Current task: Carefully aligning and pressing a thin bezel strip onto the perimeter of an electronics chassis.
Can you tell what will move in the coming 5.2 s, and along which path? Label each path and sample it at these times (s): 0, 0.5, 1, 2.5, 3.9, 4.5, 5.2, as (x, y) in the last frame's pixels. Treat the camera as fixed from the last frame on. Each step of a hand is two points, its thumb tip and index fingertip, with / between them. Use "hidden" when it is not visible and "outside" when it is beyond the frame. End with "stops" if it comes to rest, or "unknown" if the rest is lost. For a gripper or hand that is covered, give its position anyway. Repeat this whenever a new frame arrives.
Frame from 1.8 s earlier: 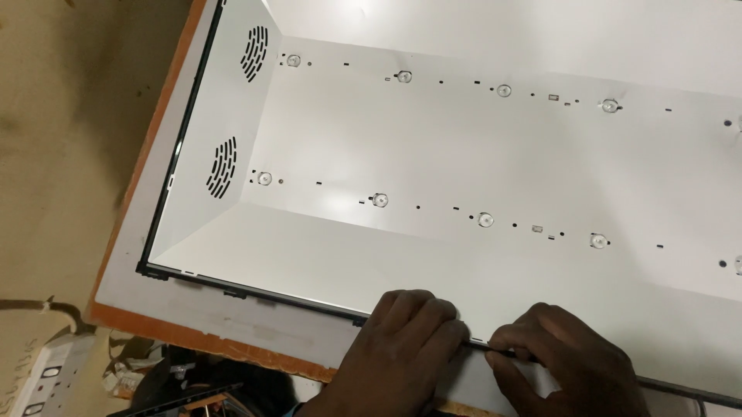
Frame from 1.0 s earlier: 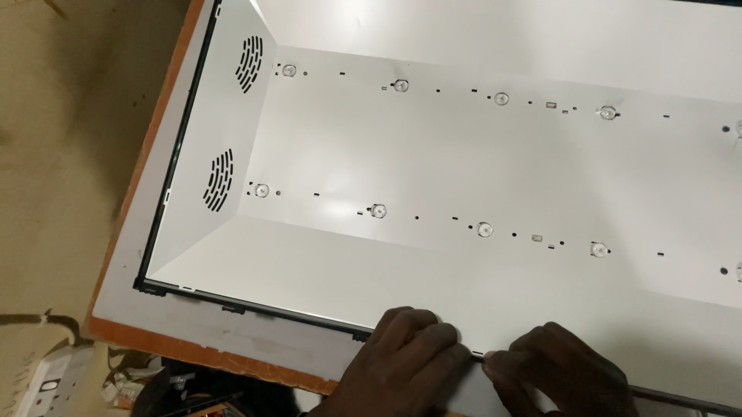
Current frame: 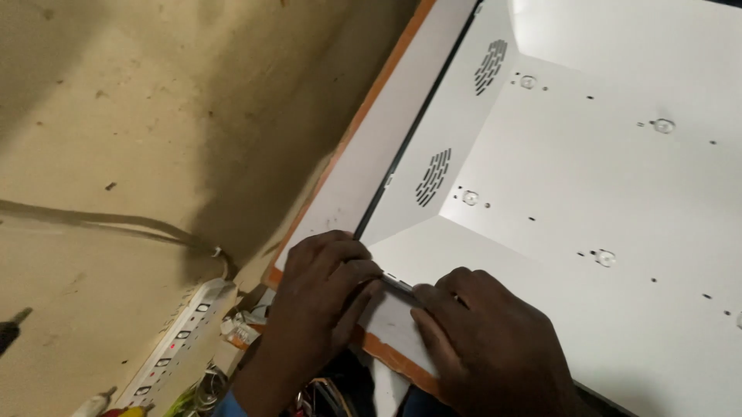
thin black bezel strip: (400, 286) (389, 280) (386, 278) (382, 180) stops
left hand: (379, 285)/(378, 272) (375, 276)/(378, 266) (375, 274)/(378, 268) (368, 220)/(369, 215) (380, 199)/(366, 216) (379, 204)/(367, 220) (374, 207)/(365, 218)
right hand: (427, 313)/(422, 303) (375, 316)/(402, 299) (386, 294)/(401, 297) (441, 299)/(430, 276) (385, 164)/(389, 159) (388, 157)/(383, 156) (382, 177)/(384, 180)

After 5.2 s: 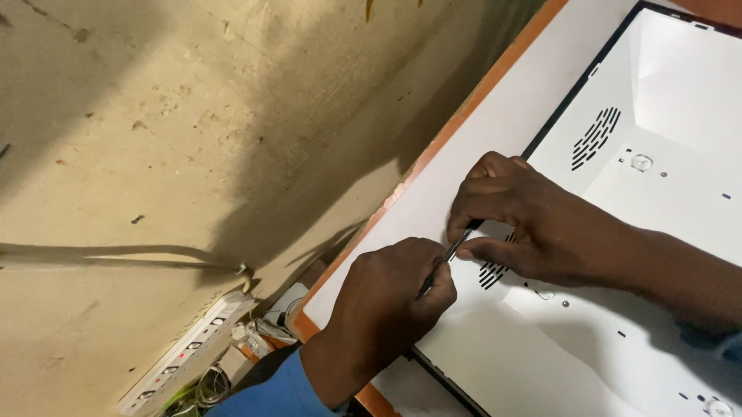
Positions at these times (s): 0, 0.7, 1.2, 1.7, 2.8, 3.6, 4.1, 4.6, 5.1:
thin black bezel strip: (456, 246) (454, 253) (452, 269) (452, 267) (448, 268) (457, 255) (462, 251) stops
left hand: (431, 272)/(421, 286) (436, 272)/(416, 287) (446, 281)/(432, 289) (440, 276)/(414, 292) (456, 300)/(443, 282) (453, 287)/(436, 290) (448, 278)/(434, 289) (452, 270)/(435, 287) (454, 266)/(425, 283)
right hand: (454, 252)/(453, 251) (465, 247)/(448, 248) (488, 263)/(466, 249) (472, 263)/(459, 252) (465, 278)/(453, 272) (470, 276)/(461, 266) (480, 268)/(461, 271) (498, 258)/(470, 262) (459, 250)/(462, 251)

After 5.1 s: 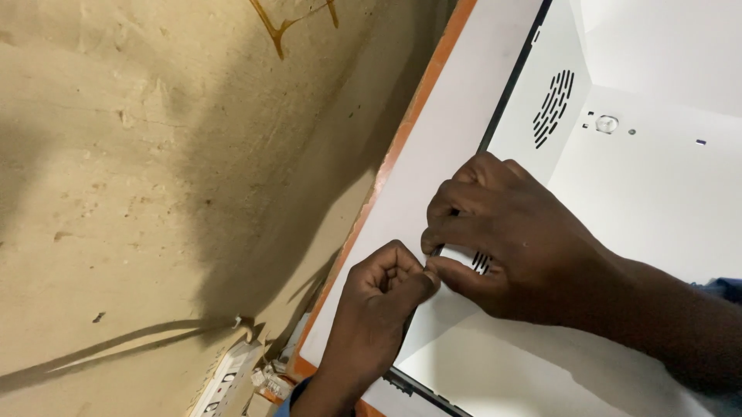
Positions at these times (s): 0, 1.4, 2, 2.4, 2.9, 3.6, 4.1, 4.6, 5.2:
thin black bezel strip: (434, 255) (427, 269) (429, 267) (429, 269) (514, 91) (532, 45) (529, 44) stops
left hand: (432, 273)/(406, 299) (426, 285)/(414, 305) (430, 283)/(430, 265) (428, 277)/(430, 273) (504, 137)/(491, 137) (522, 53)/(516, 78) (508, 71)/(506, 94) (507, 65)/(514, 89) (509, 70)/(503, 92)
right hand: (428, 259)/(433, 258) (425, 258)/(438, 260) (436, 269)/(422, 262) (434, 267)/(421, 265) (545, 67)/(528, 45) (557, 34)/(536, 29) (526, 29)/(522, 30) (533, 54)/(521, 46) (527, 52)/(518, 48)

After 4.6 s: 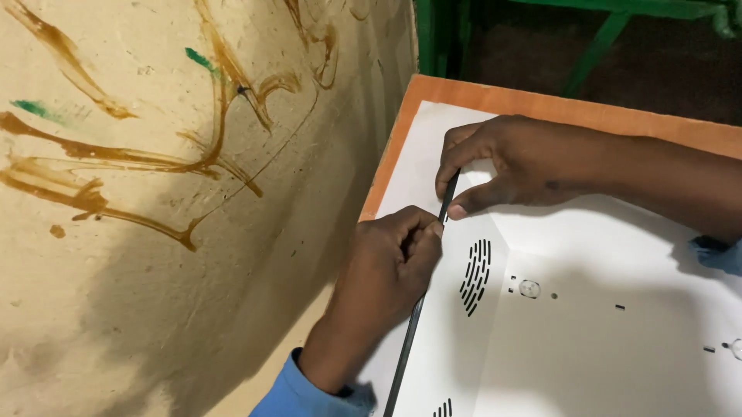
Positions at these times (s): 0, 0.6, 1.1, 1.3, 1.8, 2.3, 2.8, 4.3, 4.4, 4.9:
thin black bezel strip: (446, 203) (443, 204) (438, 218) (443, 213) (446, 207) (463, 166) (480, 136) (510, 142) (512, 141) (520, 141)
left hand: (427, 231)/(438, 251) (430, 233)/(429, 253) (432, 222)/(420, 249) (434, 227)/(426, 251) (437, 219)/(434, 243) (455, 210)/(436, 243) (482, 141)/(460, 171) (507, 155)/(513, 141) (510, 153)/(512, 141) (520, 153)/(523, 139)
right hand: (452, 214)/(441, 201) (446, 213)/(439, 205) (448, 206)/(444, 214) (449, 196)/(439, 214) (439, 181)/(446, 205) (490, 121)/(462, 137) (490, 151)/(479, 151) (539, 168)/(529, 161) (542, 164)/(528, 159) (537, 157)/(529, 150)

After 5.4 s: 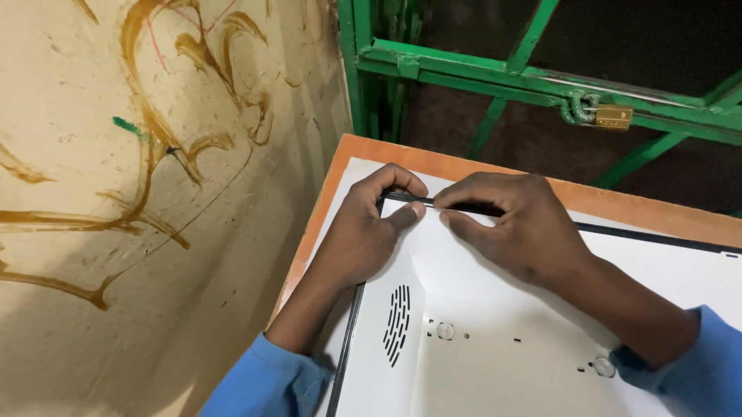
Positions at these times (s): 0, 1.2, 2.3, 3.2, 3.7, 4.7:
thin black bezel strip: (427, 200) (430, 202) (436, 202) (544, 222) (720, 248) (709, 248)
left hand: (419, 207)/(422, 197) (416, 206)/(422, 204) (419, 211)/(431, 205) (416, 215)/(424, 205) (702, 252)/(702, 252) (691, 247)/(690, 247)
right hand: (444, 217)/(433, 209) (451, 226)/(440, 214) (449, 220)/(438, 215) (705, 246)/(688, 237) (741, 254)/(710, 257) (739, 247)/(707, 262)

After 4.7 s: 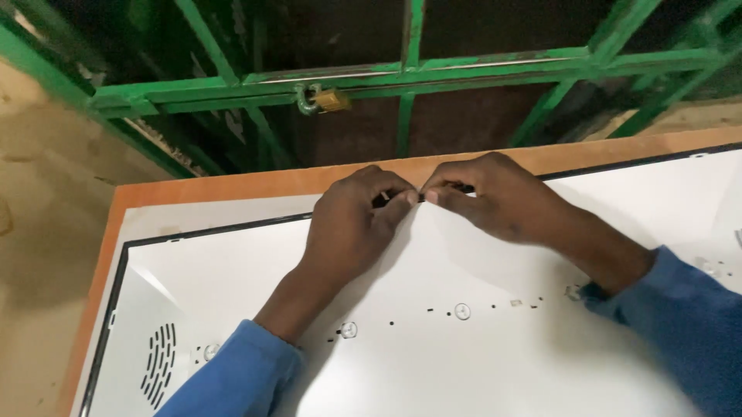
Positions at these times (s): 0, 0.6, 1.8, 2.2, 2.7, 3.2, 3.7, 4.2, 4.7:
thin black bezel strip: (421, 196) (509, 183) (719, 143) (707, 146) (716, 153) (721, 154) (713, 159) (710, 160) outside
left hand: (406, 199)/(413, 197) (412, 198)/(416, 199) (712, 147)/(705, 113) (700, 149)/(688, 111) (716, 162)/(680, 172) (715, 164)/(687, 167) (706, 160)/(693, 168) (704, 164)/(691, 167) (718, 165)/(732, 167)
right hand: (431, 190)/(427, 206) (616, 147)/(600, 136) (738, 145)/(706, 139) (732, 142)/(704, 140) (737, 149)/(708, 149) (741, 147)/(715, 159) (719, 157)/(702, 166) (713, 160)/(711, 169) outside

